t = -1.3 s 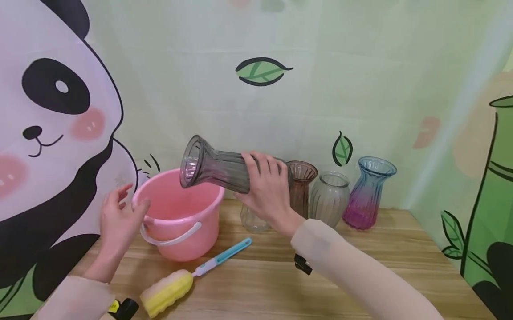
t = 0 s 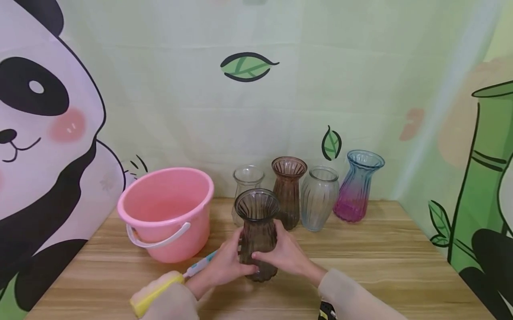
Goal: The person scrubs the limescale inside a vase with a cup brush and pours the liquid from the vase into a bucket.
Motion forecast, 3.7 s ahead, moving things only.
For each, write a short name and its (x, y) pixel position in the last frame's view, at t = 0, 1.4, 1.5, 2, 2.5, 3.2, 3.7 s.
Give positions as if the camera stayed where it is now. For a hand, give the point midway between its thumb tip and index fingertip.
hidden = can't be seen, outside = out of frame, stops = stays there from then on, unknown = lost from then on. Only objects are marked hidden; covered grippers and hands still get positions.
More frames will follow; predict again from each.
smoky gray glass vase: (258, 236) (331, 232) (333, 231) (340, 226) (343, 221) (347, 216) (346, 215)
left hand: (252, 239) (260, 244) (260, 244) (257, 245) (255, 248) stops
right hand: (257, 230) (320, 225) (322, 224) (327, 221) (332, 217) (338, 212) (356, 207)

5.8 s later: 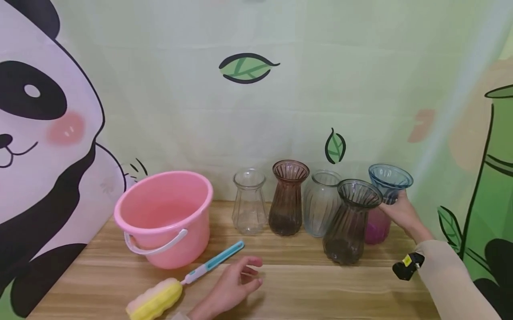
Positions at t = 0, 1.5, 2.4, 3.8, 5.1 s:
blue and purple glass vase: hidden (359, 261) (281, 265) (261, 261) (263, 260)
yellow sponge cup brush with blue handle: (184, 282) (184, 282) (184, 282) (186, 281) (192, 267)
left hand: (260, 263) (287, 265) (274, 257) (240, 238) (239, 204)

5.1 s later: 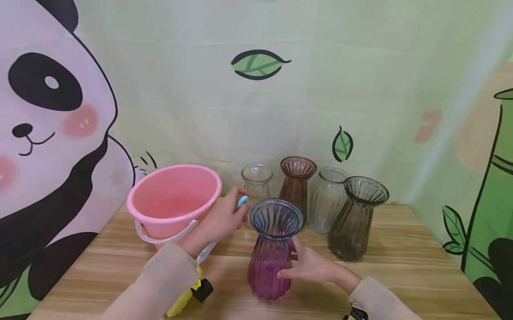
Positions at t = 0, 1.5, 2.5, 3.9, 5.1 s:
yellow sponge cup brush with blue handle: (202, 257) (192, 185) (254, 188) (276, 243) (274, 217)
left hand: (247, 198) (109, 167) (225, 132) (281, 195) (271, 163)

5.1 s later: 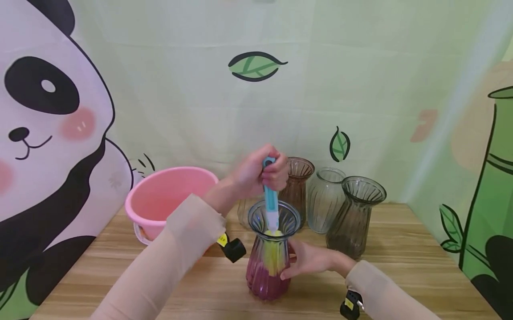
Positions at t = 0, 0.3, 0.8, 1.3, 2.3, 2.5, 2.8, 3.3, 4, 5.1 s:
yellow sponge cup brush with blue handle: (273, 218) (274, 243) (273, 247) (275, 230) (275, 241) (275, 247) (275, 247) (276, 230) (276, 229) (276, 245)
left hand: (268, 163) (274, 187) (276, 193) (276, 175) (276, 186) (278, 193) (278, 193) (279, 175) (274, 174) (277, 189)

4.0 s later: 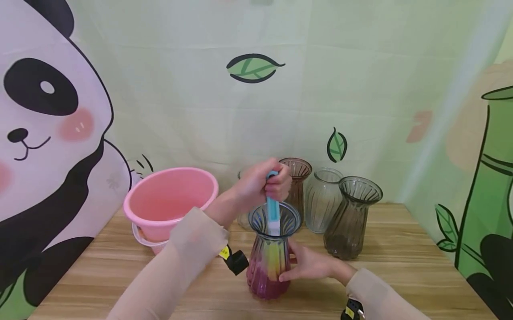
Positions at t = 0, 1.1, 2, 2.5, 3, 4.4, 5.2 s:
yellow sponge cup brush with blue handle: (273, 228) (274, 244) (274, 227) (273, 245) (275, 237) (273, 246) (269, 217)
left hand: (271, 174) (275, 189) (272, 173) (276, 192) (277, 183) (276, 194) (260, 163)

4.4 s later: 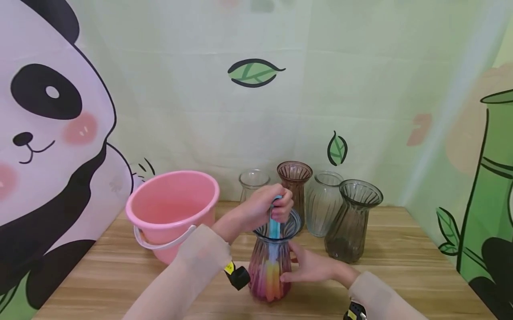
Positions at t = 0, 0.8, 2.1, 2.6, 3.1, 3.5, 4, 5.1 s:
yellow sponge cup brush with blue handle: (273, 249) (269, 220) (182, 182) (178, 225) (190, 255) (206, 252) (192, 276) (196, 272)
left hand: (277, 196) (261, 165) (98, 147) (155, 165) (233, 196) (246, 207) (249, 232) (220, 212)

